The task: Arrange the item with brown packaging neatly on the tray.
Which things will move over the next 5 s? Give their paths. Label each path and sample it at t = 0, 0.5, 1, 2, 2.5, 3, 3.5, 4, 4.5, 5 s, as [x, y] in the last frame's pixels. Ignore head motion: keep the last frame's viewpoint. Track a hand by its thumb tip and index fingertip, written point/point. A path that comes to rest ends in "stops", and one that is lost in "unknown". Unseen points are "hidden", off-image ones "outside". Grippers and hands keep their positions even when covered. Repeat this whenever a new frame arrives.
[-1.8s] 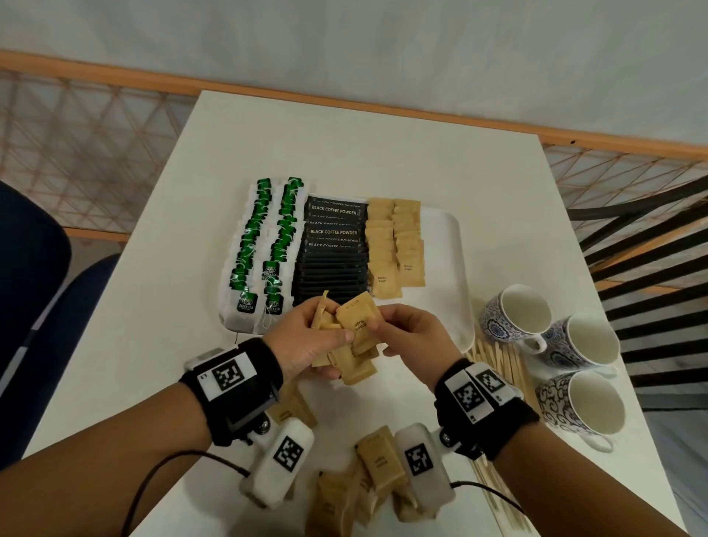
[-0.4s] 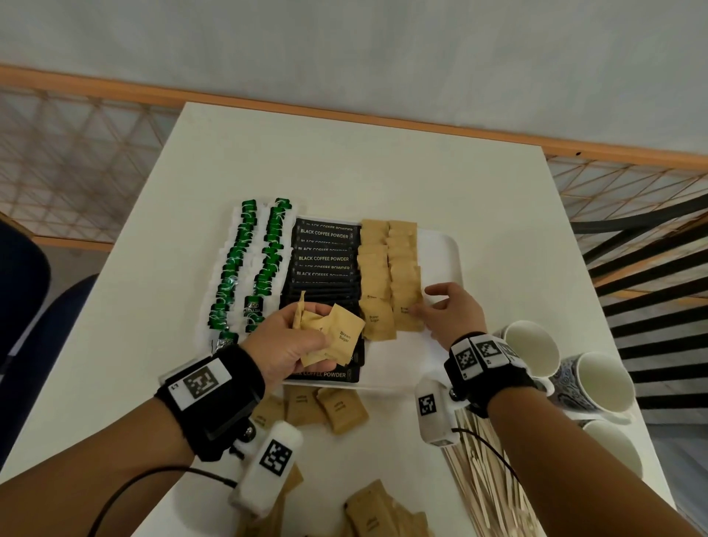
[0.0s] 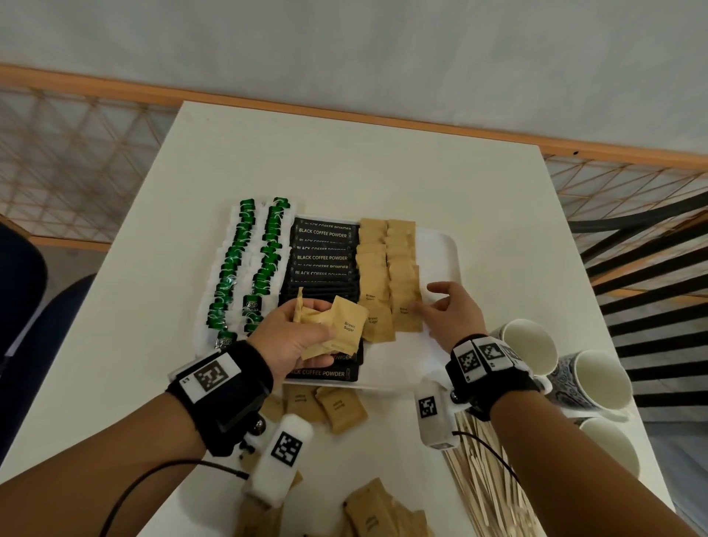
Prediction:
bunch of brown packets: [323, 332] [339, 333] [337, 324] [330, 331] [325, 328] [336, 326] [341, 326] [345, 325] stops
brown sugar packet: [346, 324] [366, 317] [367, 351] [383, 338] [377, 331] [377, 319] stops
brown sugar packet: hidden hidden hidden hidden hidden [348, 315] [357, 315] [420, 303] [411, 323] [407, 324]
left hand: [338, 330]/[331, 309] [361, 335]/[350, 313] [357, 329]/[350, 310] [344, 331]/[339, 314] [336, 328]/[335, 310] [348, 328]/[346, 309] [357, 322]/[353, 310] [352, 333]/[360, 310] [352, 336]/[361, 314] [355, 337]/[355, 318]
right hand: [412, 299]/[428, 286] [373, 312]/[381, 305] [373, 340]/[372, 329] [388, 333]/[384, 320] [374, 334]/[375, 312] [373, 319]/[378, 310] [380, 311]/[373, 314] [434, 291]/[424, 281] [426, 304]/[418, 292] [408, 324]/[425, 281]

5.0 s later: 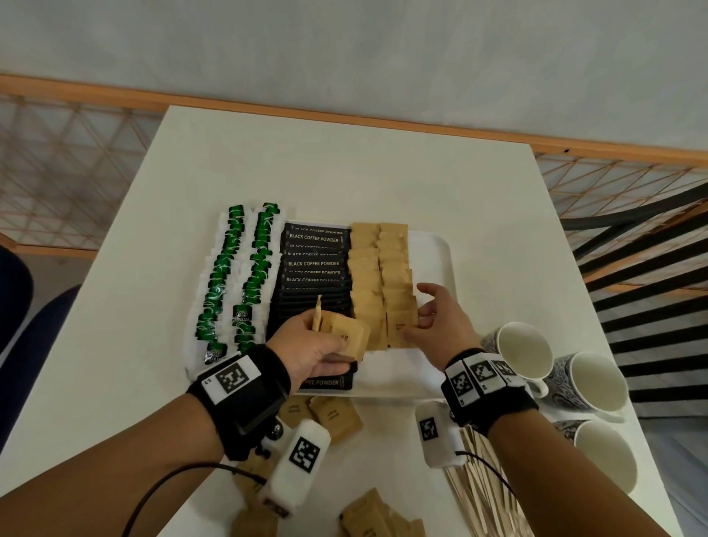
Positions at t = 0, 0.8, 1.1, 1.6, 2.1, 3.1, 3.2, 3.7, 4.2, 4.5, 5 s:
brown sugar packet: [402, 329] [401, 316] [401, 311] [401, 311] hidden hidden hidden hidden hidden hidden hidden
brown sugar packet: [346, 337] [360, 338] [359, 349] [375, 347] [372, 342] hidden hidden [376, 348] [377, 338] [379, 337] [371, 337]
brown sugar packet: hidden [320, 314] [315, 317] [314, 324] [343, 328] [377, 348] [382, 346] [407, 346] stops
left hand: [348, 345]/[348, 325] [352, 338]/[355, 322] [347, 331]/[353, 323] [312, 279]/[332, 335] [333, 335]/[337, 330] [375, 363]/[375, 343] [382, 365]/[377, 344] [384, 363]/[363, 349] [371, 338]/[369, 326] [373, 335]/[375, 326] [344, 513]/[338, 473]
right hand: [402, 329]/[418, 285] [363, 331]/[359, 321] [370, 353]/[355, 338] [378, 336]/[387, 328] [372, 326]/[389, 314] [391, 352]/[386, 352] [401, 348]/[389, 344] [414, 342]/[422, 314] [398, 346]/[414, 301] [400, 344]/[419, 296] [381, 465]/[368, 419]

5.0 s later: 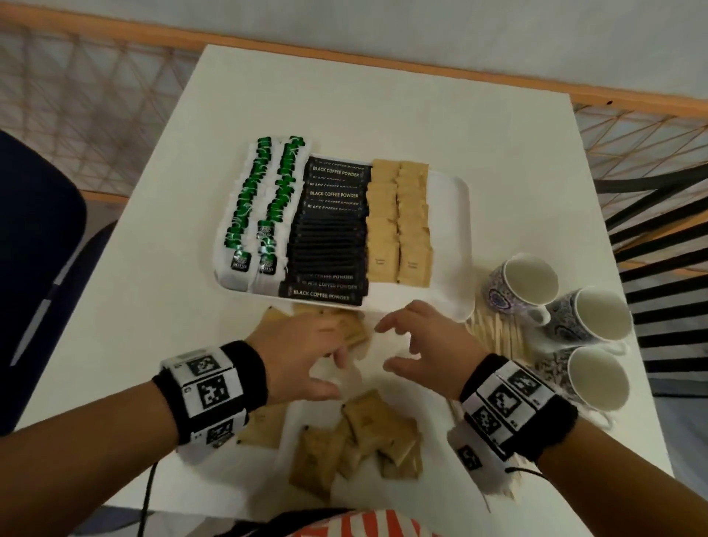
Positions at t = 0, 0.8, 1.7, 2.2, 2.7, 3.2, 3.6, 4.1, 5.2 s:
handful of brown packets: [367, 434] [332, 354] [336, 353] [352, 343] [347, 322] [330, 313] [318, 320] [324, 311] [337, 304]
left hand: [344, 394]/[342, 365] [336, 396]/[327, 338] [336, 389]/[332, 330] [358, 382]/[338, 337] [345, 354]/[341, 339] [318, 266]/[345, 296] [334, 318]/[330, 292] [349, 311]/[347, 289] [368, 293]/[355, 275]
right hand: [381, 363]/[373, 325] [349, 412]/[347, 343] [350, 367]/[346, 346] [361, 351]/[351, 329] [374, 330]/[359, 313] [356, 343]/[328, 304] [342, 329]/[336, 280] [355, 295]/[356, 294] [371, 297]/[374, 275]

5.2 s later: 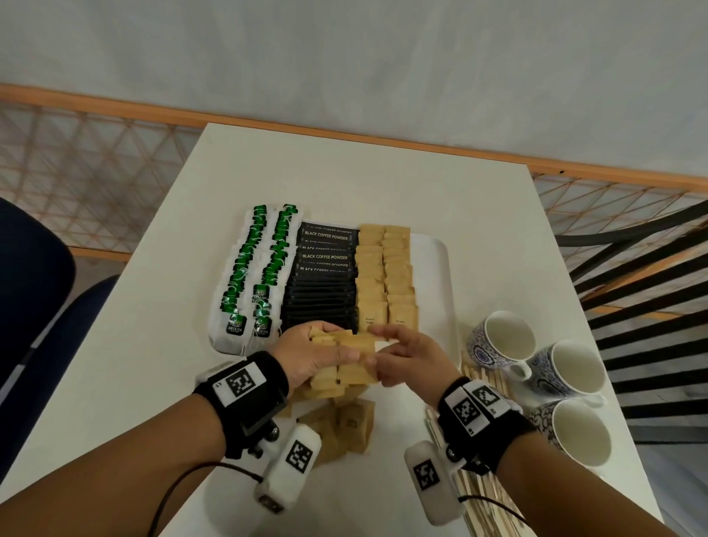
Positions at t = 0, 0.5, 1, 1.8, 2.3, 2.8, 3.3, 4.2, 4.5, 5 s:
handful of brown packets: [330, 363] [320, 352] [322, 350] [330, 361] [335, 346] [339, 345] [339, 329] [331, 334] [335, 336] [338, 337]
brown sugar packet: [358, 359] [374, 334] [372, 330] [372, 329] [373, 329] [373, 329] [373, 329] [373, 329] hidden hidden
brown sugar packet: hidden hidden [335, 335] [365, 339] [405, 343] [402, 334] [402, 330] [401, 323] hidden hidden
brown sugar packet: hidden hidden hidden hidden hidden hidden [356, 344] [376, 351] [375, 332] [372, 344]
left hand: [361, 355]/[348, 335] [325, 355]/[334, 334] [330, 347]/[326, 325] [356, 337]/[359, 335] [333, 349]/[347, 325] [346, 346]/[346, 323] [349, 340]/[351, 315] [336, 333]/[336, 320] [337, 337]/[340, 322] [337, 344]/[342, 325]
right hand: [364, 357]/[366, 336] [382, 335]/[390, 334] [382, 330]/[396, 336] [374, 352]/[364, 337] [407, 333]/[413, 329] [404, 323]/[417, 311] [369, 329]/[369, 319] [380, 354]/[383, 352] [384, 331]/[382, 312] [377, 329]/[382, 330]

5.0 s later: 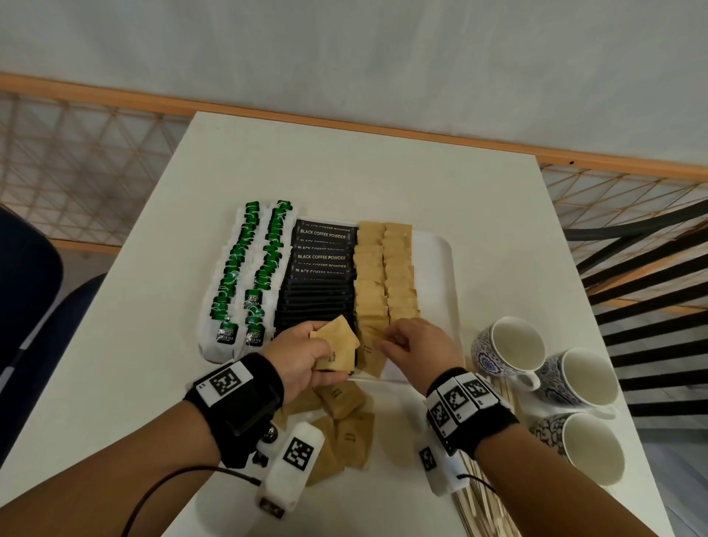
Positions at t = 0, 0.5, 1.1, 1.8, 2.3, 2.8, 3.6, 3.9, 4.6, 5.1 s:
handful of brown packets: [335, 345] [342, 343] [373, 349] [387, 354] [372, 345] [384, 350] [375, 354] stops
brown sugar packet: hidden [364, 364] [422, 363] [415, 341] [407, 347] [411, 351] [419, 359] [419, 358] [412, 350] [407, 344]
left hand: [334, 353]/[340, 331] [362, 350]/[350, 329] [372, 353]/[379, 333] [381, 360]/[394, 344] [364, 342]/[360, 318] [376, 343]/[375, 325] [371, 334]/[374, 335] [373, 349]/[376, 337] [368, 319]/[381, 323] [376, 355]/[372, 339]
right hand: [376, 337]/[382, 337] [362, 345]/[361, 329] [426, 365]/[433, 345] [408, 350]/[421, 322] [408, 348]/[424, 311] [384, 352]/[378, 340] [415, 330]/[415, 322] [410, 345]/[407, 335] [384, 344]/[378, 340] [392, 348]/[397, 337]

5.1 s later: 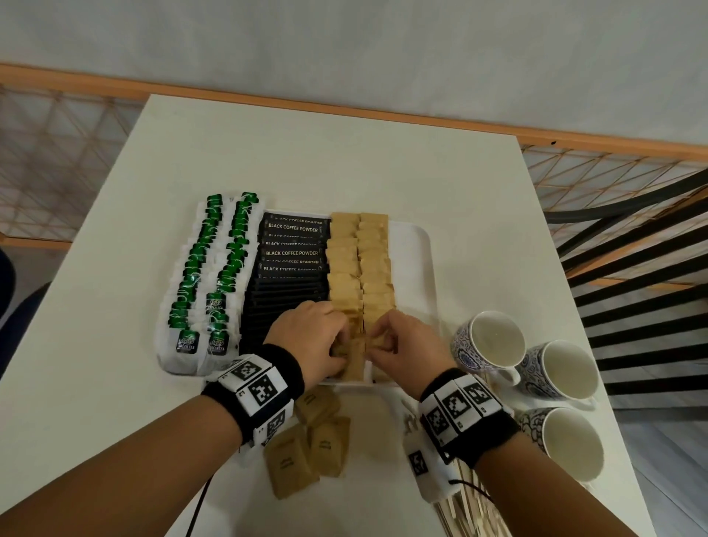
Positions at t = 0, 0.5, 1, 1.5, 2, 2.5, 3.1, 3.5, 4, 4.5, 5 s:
brown sugar packet: [379, 349] [379, 347] [379, 369] [379, 369] [379, 369] hidden hidden hidden hidden hidden hidden
few brown packets: [306, 454] [306, 454] [306, 454] [297, 497] [366, 416] [379, 388] [355, 404] [359, 399] [361, 370] [367, 382] [349, 373]
brown sugar packet: hidden hidden hidden hidden [405, 369] [400, 365] [382, 353] [380, 354] [383, 377] hidden hidden
left hand: [350, 357]/[346, 341] [353, 354]/[349, 334] [305, 442]/[289, 419] [310, 473]/[296, 458] [363, 391]/[392, 369] [349, 378]/[380, 343] [348, 352]/[358, 325] [350, 351]/[362, 324] [334, 346]/[347, 327] [352, 350]/[347, 330] [333, 351]/[327, 345]
right hand: [368, 349]/[372, 338] [381, 353]/[383, 334] [349, 410]/[357, 402] [323, 467]/[334, 433] [413, 375]/[409, 374] [408, 366]/[407, 369] [389, 351]/[396, 325] [390, 348]/[397, 321] [375, 337]/[363, 336] [371, 355]/[380, 334] [379, 344]/[378, 341]

